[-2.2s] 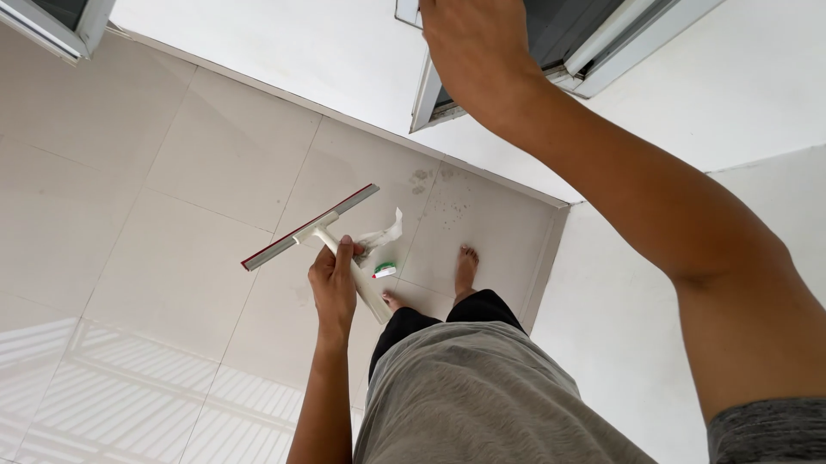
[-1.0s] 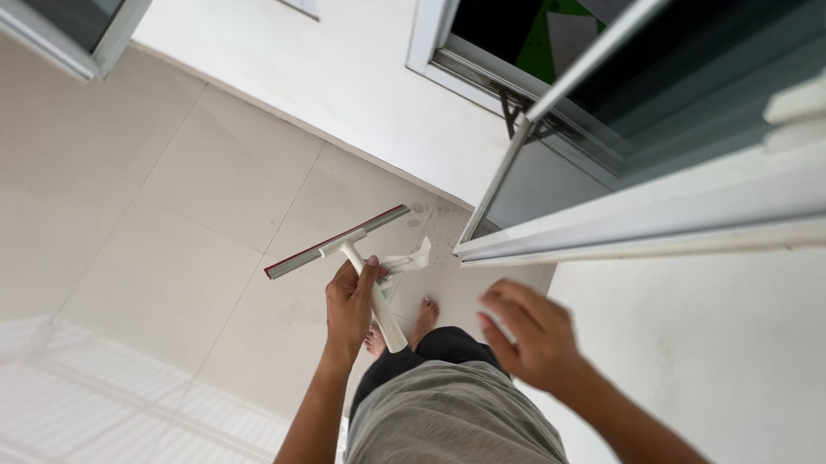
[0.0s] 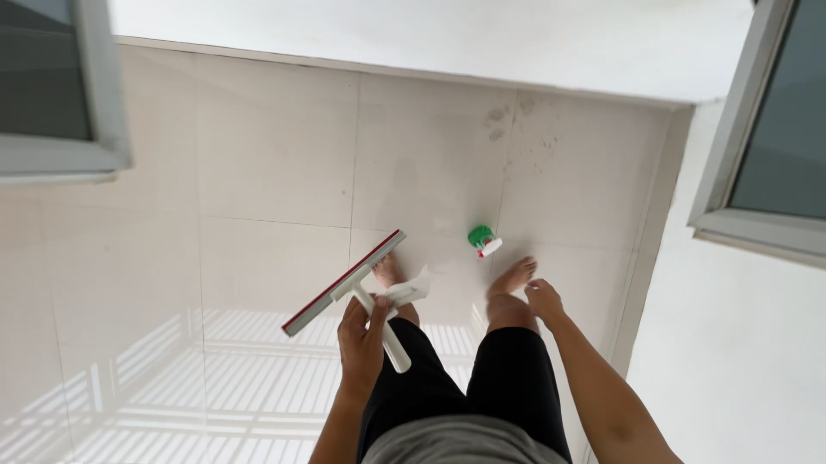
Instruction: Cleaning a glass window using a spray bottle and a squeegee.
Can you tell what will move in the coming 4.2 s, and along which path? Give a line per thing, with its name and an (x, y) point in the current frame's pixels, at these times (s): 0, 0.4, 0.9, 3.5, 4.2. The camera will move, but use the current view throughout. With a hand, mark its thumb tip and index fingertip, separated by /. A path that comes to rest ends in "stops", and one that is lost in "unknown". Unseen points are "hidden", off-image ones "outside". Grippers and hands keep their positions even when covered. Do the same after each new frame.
white squeegee with red blade: (359, 293) (361, 284) (339, 297) (637, 92) (630, 101)
crumpled white tissue: (407, 290) (401, 287) (379, 301) hidden (566, 126)
left hand: (385, 298)/(391, 305) (381, 290)/(383, 295) (356, 305)/(360, 312) (604, 105)/(576, 91) (597, 112)/(571, 103)
right hand: (526, 288)/(528, 282) (498, 268)/(505, 254) (493, 246)/(485, 235) unknown

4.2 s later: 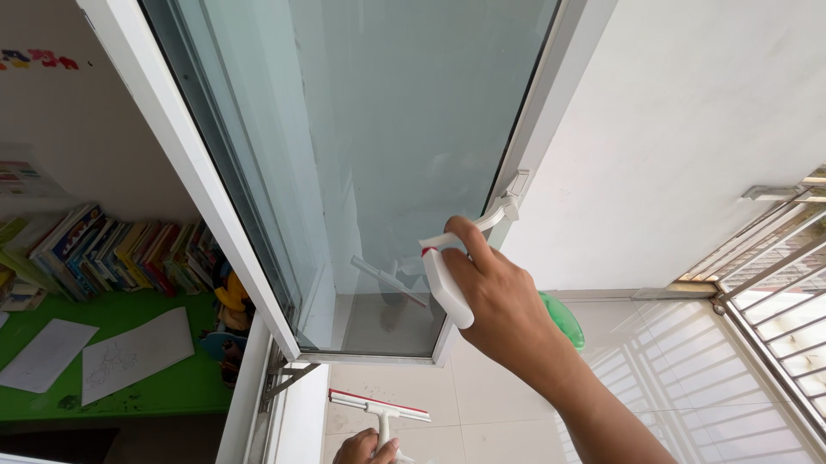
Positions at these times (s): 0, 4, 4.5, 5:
green spray bottle with white head: (497, 307) outside (464, 208) (479, 290)
white-framed glass window sash: (381, 155) (357, 291) stops
right hand: (457, 299)/(447, 263) outside (466, 201)/(461, 112) (441, 244)/(457, 216)

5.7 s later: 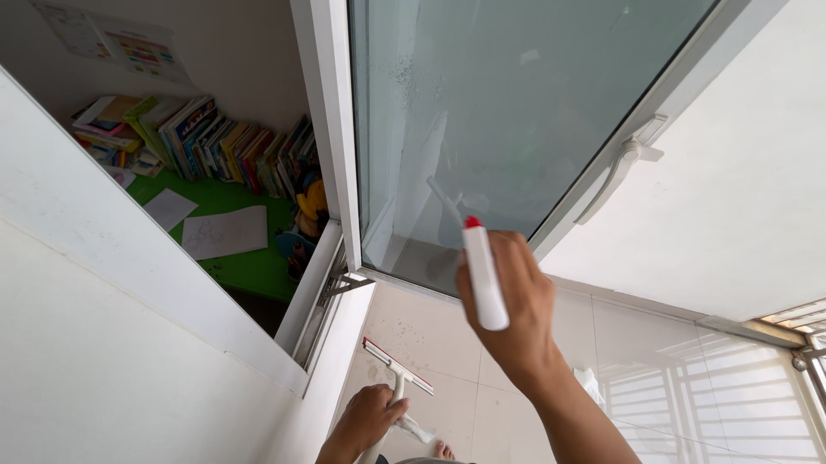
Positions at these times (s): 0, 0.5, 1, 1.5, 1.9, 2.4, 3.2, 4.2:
white squeegee with red blade: (400, 378) (395, 384) (396, 382) (393, 386) (382, 392) (385, 391) (375, 402) (371, 422)
crumpled white tissue: (416, 429) (412, 431) (414, 430) (413, 430) (404, 434) (406, 433) (401, 441) (402, 446)
green spray bottle with white head: (487, 281) (509, 326) (496, 341) (471, 353) (448, 350) (476, 363) (438, 361) (451, 389)
left hand: (408, 401)/(393, 420) (403, 403)/(387, 423) (404, 403)/(385, 423) (401, 405)/(384, 426) (390, 410)/(377, 430) (394, 409)/(379, 430) (385, 418)/(373, 441) (382, 431)/(369, 436)
right hand: (464, 258)/(476, 235) (493, 303)/(504, 288) (477, 325)/(487, 312) (458, 344)/(469, 329) (437, 347)/(442, 332) (468, 360)/(476, 349) (419, 361)/(432, 338) (443, 391)/(449, 374)

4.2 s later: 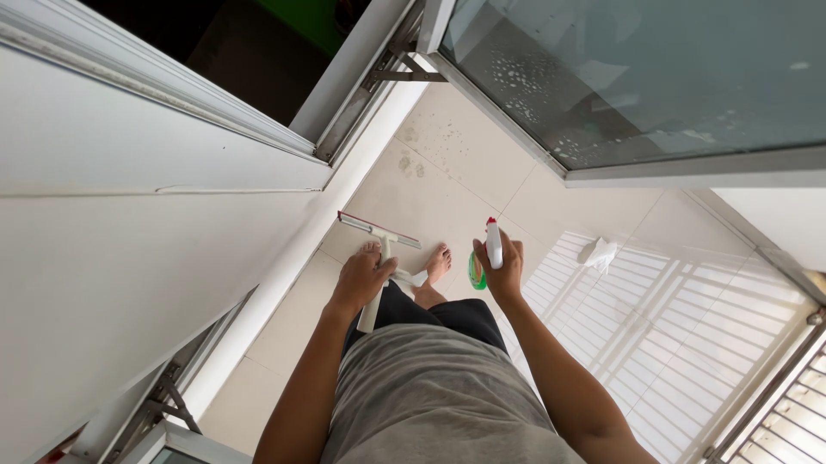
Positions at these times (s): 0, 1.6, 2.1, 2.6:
white squeegee with red blade: (386, 242) hidden hidden (538, 190)
crumpled white tissue: (410, 277) hidden hidden (591, 216)
green spray bottle with white head: (487, 256) hidden (409, 206) (409, 206)

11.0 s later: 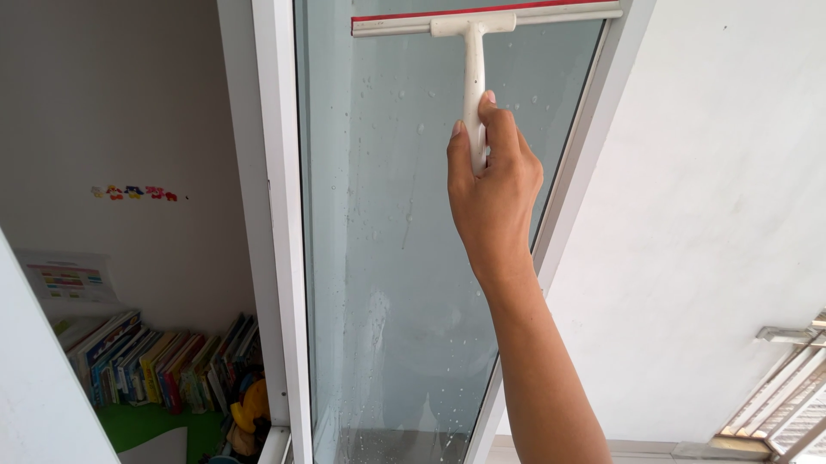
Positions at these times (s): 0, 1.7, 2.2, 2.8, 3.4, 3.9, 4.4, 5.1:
white squeegee with red blade: (474, 39) (442, 195) (437, 240) (430, 297) (422, 340) (421, 364) (416, 391) (408, 446)
right hand: (463, 124)/(477, 113) (432, 267)/(447, 247) (430, 307)/(443, 293) (427, 356)/(439, 344) (419, 393)/(431, 383) (420, 415)/(432, 401) (416, 439)/(428, 425) outside

